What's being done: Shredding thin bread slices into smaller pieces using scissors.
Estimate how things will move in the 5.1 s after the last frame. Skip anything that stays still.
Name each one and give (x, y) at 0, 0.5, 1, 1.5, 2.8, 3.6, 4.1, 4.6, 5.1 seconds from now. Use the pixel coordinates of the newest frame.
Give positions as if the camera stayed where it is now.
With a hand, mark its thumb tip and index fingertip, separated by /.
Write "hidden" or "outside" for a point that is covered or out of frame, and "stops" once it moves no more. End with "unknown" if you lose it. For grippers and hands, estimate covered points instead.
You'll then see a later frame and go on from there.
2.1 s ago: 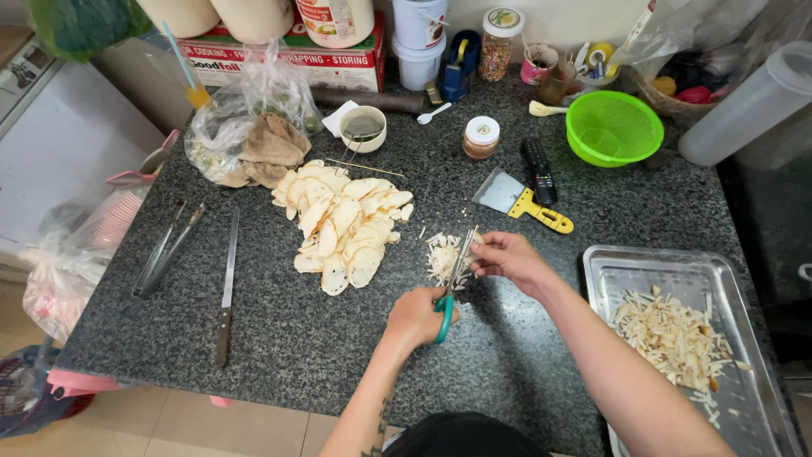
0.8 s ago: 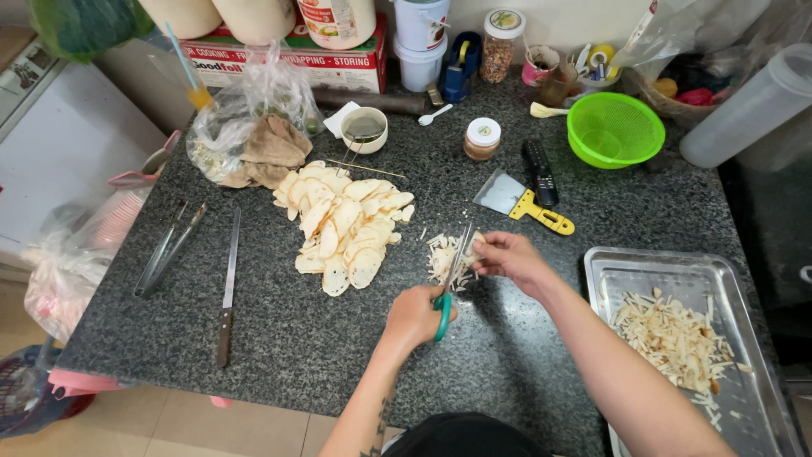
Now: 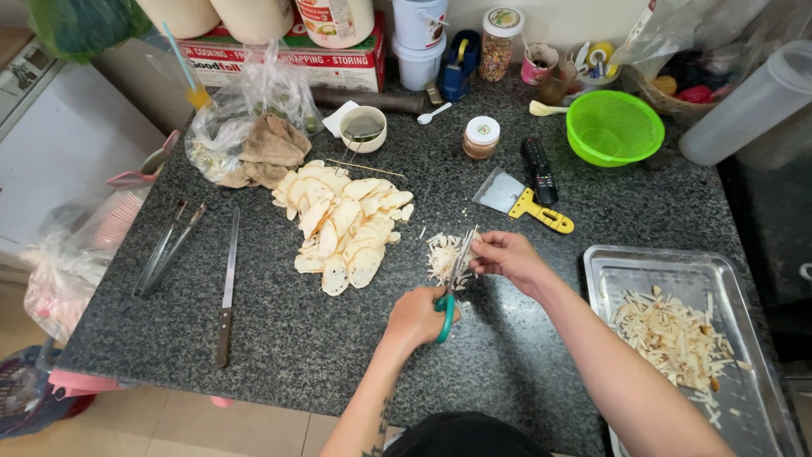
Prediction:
left hand: (457, 313)/(451, 307) (456, 313)/(453, 300) (459, 312)/(455, 295) (454, 311)/(445, 294) (458, 313)/(456, 294) (459, 311)/(449, 290) (460, 310)/(453, 297) (458, 311)/(455, 305) (459, 312)/(458, 297)

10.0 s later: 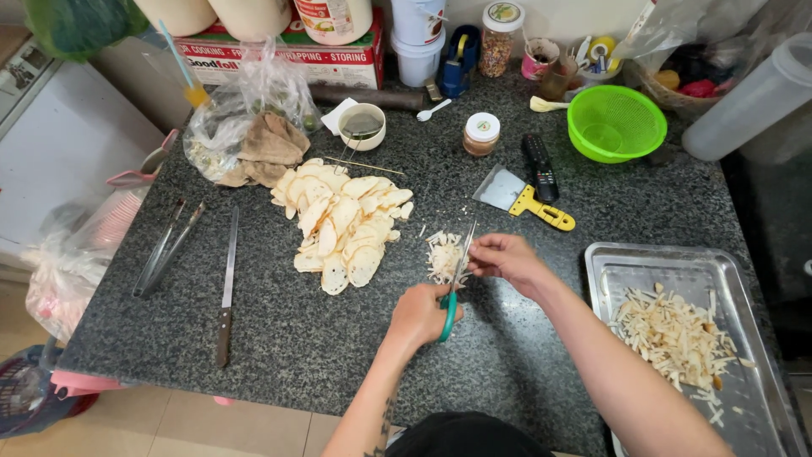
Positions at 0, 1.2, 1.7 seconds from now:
left hand: (461, 312)/(456, 293) (459, 313)/(453, 304) (457, 314)/(446, 310)

